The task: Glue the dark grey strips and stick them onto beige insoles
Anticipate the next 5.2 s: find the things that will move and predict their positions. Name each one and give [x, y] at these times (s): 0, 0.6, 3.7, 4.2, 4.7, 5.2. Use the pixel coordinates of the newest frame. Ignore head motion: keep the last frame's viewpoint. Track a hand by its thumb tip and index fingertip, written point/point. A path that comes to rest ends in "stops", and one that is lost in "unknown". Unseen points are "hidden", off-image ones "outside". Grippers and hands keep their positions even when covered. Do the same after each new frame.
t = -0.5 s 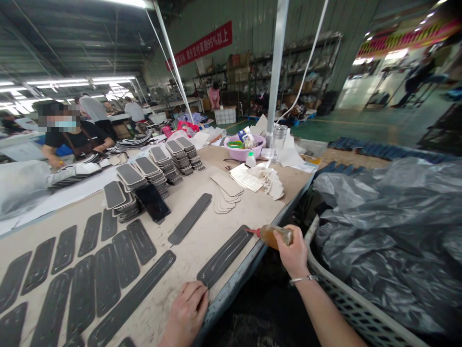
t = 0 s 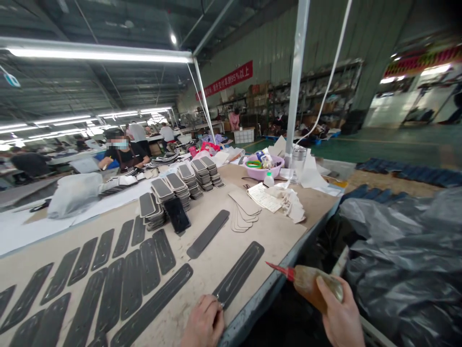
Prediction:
glue squeeze bottle with red nozzle: [312, 285] [330, 299] hidden hidden hidden [291, 299]
dark grey strip: [239, 275] [263, 254] [289, 214] stops
dark grey strip: [209, 233] [209, 233] [214, 228] [212, 231] [225, 233] [245, 273]
left hand: [218, 309]/[223, 314] [243, 273]/[246, 278] [212, 238]/[209, 238] [209, 235]/[206, 234] [219, 256]/[219, 259] [221, 306]/[226, 297]
right hand: [320, 279]/[327, 278] [341, 294]/[347, 290] unknown

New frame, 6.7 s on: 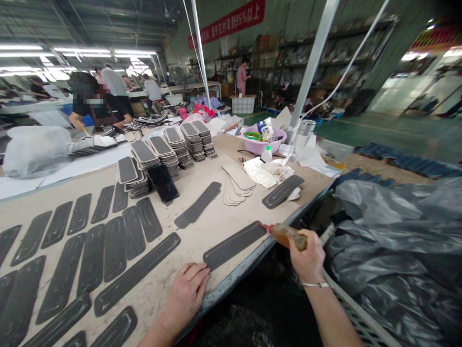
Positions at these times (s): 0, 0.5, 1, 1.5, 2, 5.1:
glue squeeze bottle with red nozzle: [287, 236] [239, 263] [244, 272] [291, 245] [266, 249] hidden
dark grey strip: [235, 245] [235, 245] [235, 245] [235, 245] [235, 245] [199, 178]
left hand: [205, 277]/[212, 271] [206, 278]/[212, 271] [206, 278]/[213, 272] [205, 277]/[212, 273] [206, 276]/[212, 271] [193, 191]/[190, 188]
right hand: [290, 235]/[297, 235] [247, 263]/[251, 260] [255, 273]/[255, 271] [295, 245]/[302, 246] [272, 249]/[275, 248] unknown

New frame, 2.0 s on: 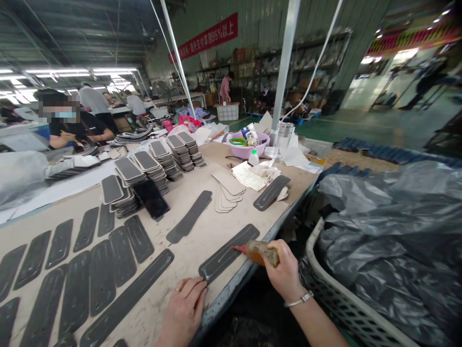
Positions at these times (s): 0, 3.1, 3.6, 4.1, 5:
glue squeeze bottle with red nozzle: [259, 253] hidden hidden [304, 292] [274, 279]
dark grey strip: [229, 253] [188, 189] [184, 190] stops
dark grey strip: [190, 216] [190, 216] [190, 216] [195, 212] [228, 251]
left hand: [203, 291]/[208, 284] [184, 203]/[181, 201] [179, 202]/[177, 202] [193, 222]/[190, 223] [208, 286]/[213, 280]

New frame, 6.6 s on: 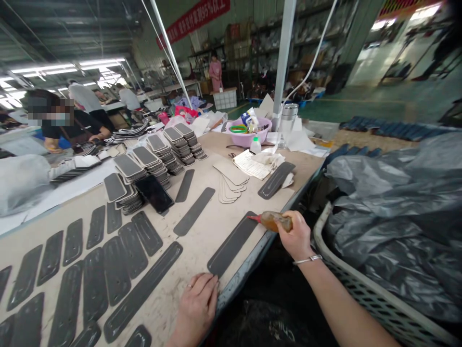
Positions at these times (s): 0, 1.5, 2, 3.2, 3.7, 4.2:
glue squeeze bottle with red nozzle: [274, 222] [259, 252] [275, 225] [284, 222] [281, 226] [305, 241]
left hand: [214, 286]/[220, 278] [214, 285]/[219, 279] [213, 283]/[218, 278] [214, 281]/[219, 276] [212, 280]/[219, 277] [198, 263]/[201, 268]
right hand: [278, 218]/[282, 217] [267, 250]/[269, 248] [281, 223]/[284, 222] [288, 218]/[293, 218] [285, 221]/[290, 222] [313, 236]/[317, 233]

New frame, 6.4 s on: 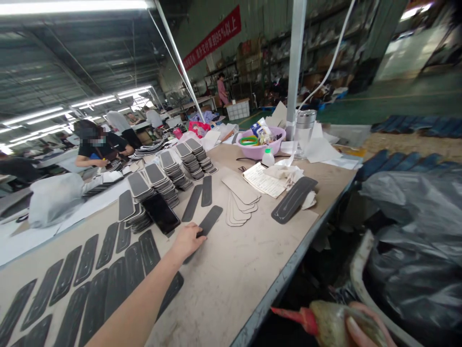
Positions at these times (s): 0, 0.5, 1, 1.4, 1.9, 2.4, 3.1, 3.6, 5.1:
glue squeeze bottle with red nozzle: hidden hidden hidden [259, 312] [227, 309] [272, 275] [249, 299] [240, 323] hidden
dark grey strip: [204, 228] [201, 233] [237, 276] [229, 283] stops
left hand: [205, 237]/[203, 234] [194, 228]/[196, 232] [230, 308]/[232, 297] [198, 331]/[207, 312] [200, 332]/[210, 319] [200, 330]/[208, 319] [201, 331]/[208, 323] [202, 331]/[209, 323] [209, 330]/[211, 330]

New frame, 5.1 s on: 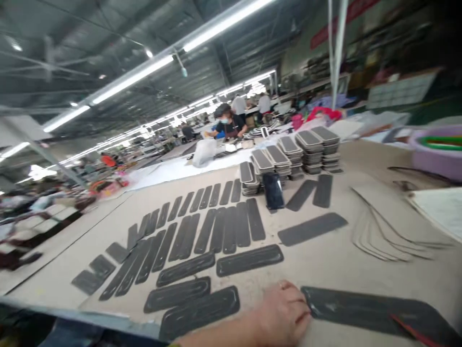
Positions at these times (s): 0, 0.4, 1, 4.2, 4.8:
dark grey strip: [313, 228] [313, 228] [313, 228] [321, 231] [353, 237]
left hand: [310, 320]/[310, 321] [305, 309]/[313, 313] [306, 310]/[312, 311] [324, 222]/[317, 218] [324, 237]/[322, 241]

